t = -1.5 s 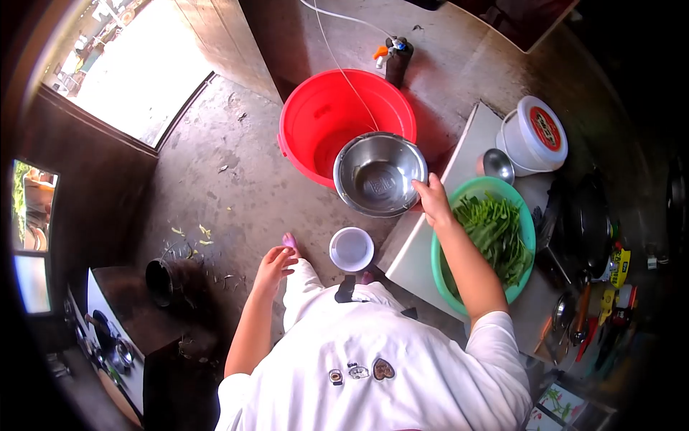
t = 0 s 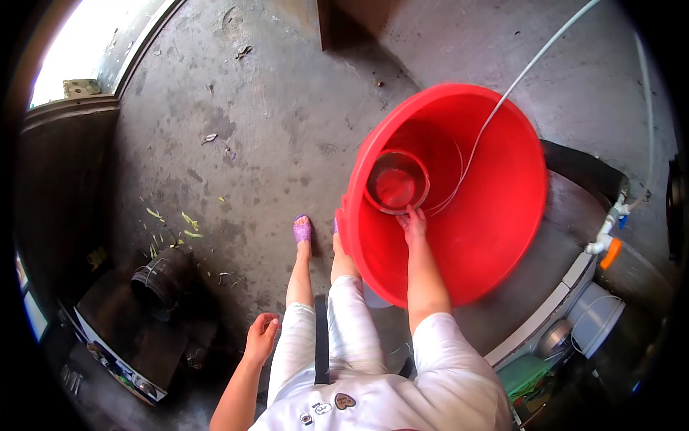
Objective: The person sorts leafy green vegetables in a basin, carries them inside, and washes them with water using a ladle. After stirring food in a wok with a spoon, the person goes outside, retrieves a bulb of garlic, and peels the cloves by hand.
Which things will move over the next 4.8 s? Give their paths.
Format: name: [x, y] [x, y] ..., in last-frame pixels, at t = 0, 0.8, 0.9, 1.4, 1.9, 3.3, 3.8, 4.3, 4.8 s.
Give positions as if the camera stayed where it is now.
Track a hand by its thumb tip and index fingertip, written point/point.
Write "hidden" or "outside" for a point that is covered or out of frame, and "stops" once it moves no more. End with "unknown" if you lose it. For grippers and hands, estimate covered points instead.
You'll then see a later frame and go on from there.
stainless steel mixing bowl: [396, 181] [193, 347] [145, 347] [119, 392] [117, 394] [118, 376] [108, 379] [103, 365] [98, 367]
left hand: [278, 320]/[278, 318] [184, 377]/[178, 354] [153, 378]/[152, 363] [134, 404]/[128, 394] [130, 403]/[126, 397] [122, 392]/[127, 391] [117, 380]/[119, 377] [109, 365]/[113, 361] [107, 379]/[111, 377]
right hand: [410, 206]/[410, 202] [206, 335]/[202, 325] [162, 350]/[167, 338] [116, 390]/[115, 387] [129, 404]/[129, 405] [120, 372]/[122, 368] [95, 371]/[93, 368] [90, 358]/[87, 359] [104, 367]/[108, 365]

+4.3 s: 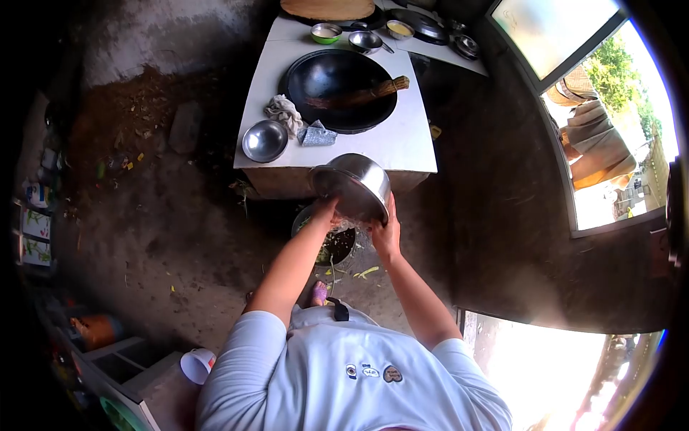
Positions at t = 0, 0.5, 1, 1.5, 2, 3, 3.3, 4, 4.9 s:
stainless steel mixing bowl: [352, 190] [363, 180] [335, 182] [332, 182] [306, 222] [137, 377] [108, 371] [95, 383] [95, 386]
left hand: [339, 195]/[336, 200] [333, 197]/[327, 191] [311, 197]/[310, 205] [301, 202]/[300, 201] [258, 236]/[233, 201] [143, 395]/[150, 395] [111, 379]/[114, 375] [95, 385]/[93, 378] unknown
right hand: [379, 218]/[390, 193] [347, 203]/[339, 204] [321, 197]/[324, 198] [356, 224]/[344, 202] [338, 231]/[341, 230] [58, 312]/[62, 315] [89, 285]/[89, 281] [56, 343]/[57, 343] unknown

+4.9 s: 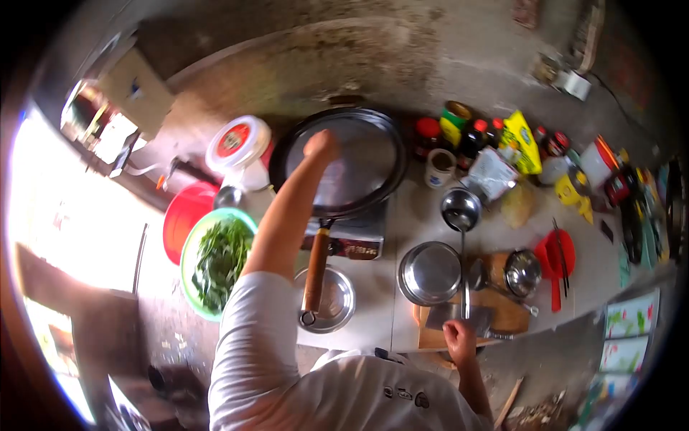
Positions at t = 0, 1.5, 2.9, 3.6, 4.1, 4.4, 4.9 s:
stainless steel mixing bowl: [324, 298] [324, 298] [276, 296] [243, 278] [245, 281] stops
round metal wok lid: [338, 162] [218, 258] stops
long metal spatula: [463, 262] [462, 257] [399, 142] [374, 143] [358, 165] [344, 154] [348, 169]
left hand: [334, 149]/[331, 145] [209, 255]/[198, 254] [253, 318]/[256, 314] [225, 301]/[228, 300] [228, 305]/[231, 303] stops
right hand: [445, 328]/[448, 326] [460, 309]/[465, 306] [390, 142]/[395, 140] [398, 167]/[395, 151] [371, 173]/[365, 162] [350, 163]/[348, 151] [358, 178]/[348, 162]

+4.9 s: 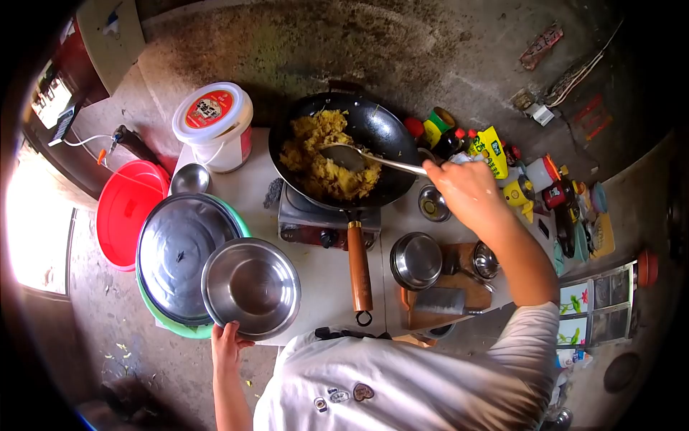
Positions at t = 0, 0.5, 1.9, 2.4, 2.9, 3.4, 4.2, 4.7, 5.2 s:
stainless steel mixing bowl: [251, 288] [250, 284] [254, 285] [253, 288] [250, 289] [255, 288] [273, 292] [305, 296] [293, 307]
long metal spatula: [385, 162] [393, 154] [370, 167] [378, 127] [381, 149] [395, 179] [402, 144] [398, 170] [398, 170]
left hand: [233, 322]/[236, 317] [233, 319]/[235, 314] [236, 318]/[238, 314] [235, 322]/[238, 317] [232, 323]/[236, 318] [237, 321]/[240, 317] [253, 320]/[255, 316] [283, 314]/[282, 311] [273, 326]/[273, 322]
right hand: [445, 178]/[432, 161] [433, 166]/[429, 157] [397, 183]/[396, 181] [437, 162]/[432, 143] [442, 169]/[442, 166] [457, 182]/[453, 178] [447, 170]/[451, 167] [397, 261]/[397, 259] [326, 244]/[331, 243]

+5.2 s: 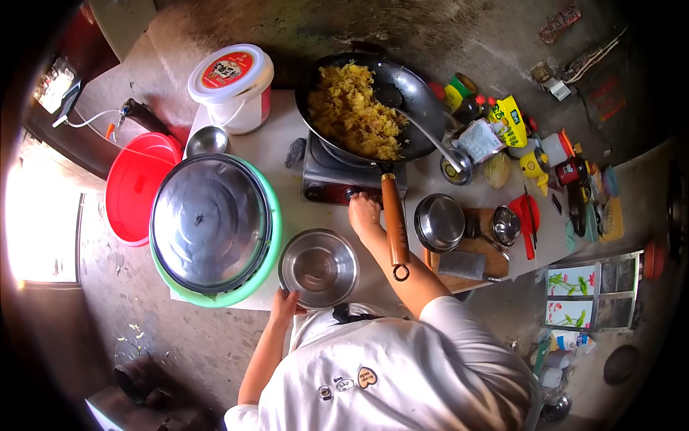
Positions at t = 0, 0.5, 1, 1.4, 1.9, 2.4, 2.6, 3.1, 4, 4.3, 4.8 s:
long metal spatula: [422, 129] [422, 129] [422, 129] [419, 126] [429, 94] [418, 92] [413, 96] [399, 105] [390, 95] [386, 94] [409, 88]
left hand: [297, 290]/[296, 286] [295, 294]/[293, 298] [393, 260]/[390, 254] [433, 240]/[425, 240] [436, 241]/[427, 237] [434, 239]/[419, 227] stops
right hand: [352, 202]/[357, 202] [356, 204]/[360, 203] [409, 207]/[412, 211] [446, 153]/[462, 145] [469, 119]/[468, 115] [459, 113]/[452, 100] [450, 119]/[443, 102] [449, 127]/[443, 122] [426, 124]/[420, 111] [423, 122]/[415, 108] [448, 118]/[445, 109]

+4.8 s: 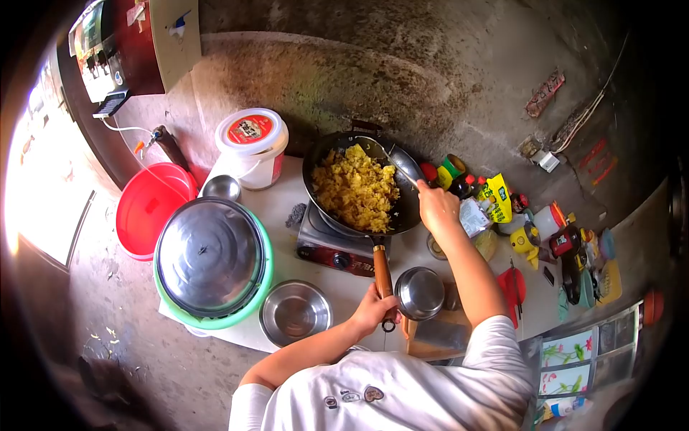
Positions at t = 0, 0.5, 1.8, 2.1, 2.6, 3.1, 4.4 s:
long metal spatula: [398, 168] [388, 191] [411, 199] [416, 206] [397, 201] [422, 221] [389, 202]
right hand: [421, 195]/[421, 187] [417, 214]/[413, 209] [430, 215]/[428, 216] [438, 226]/[437, 230] [417, 215]/[414, 215] [447, 233]/[445, 236] [414, 218]/[409, 216]

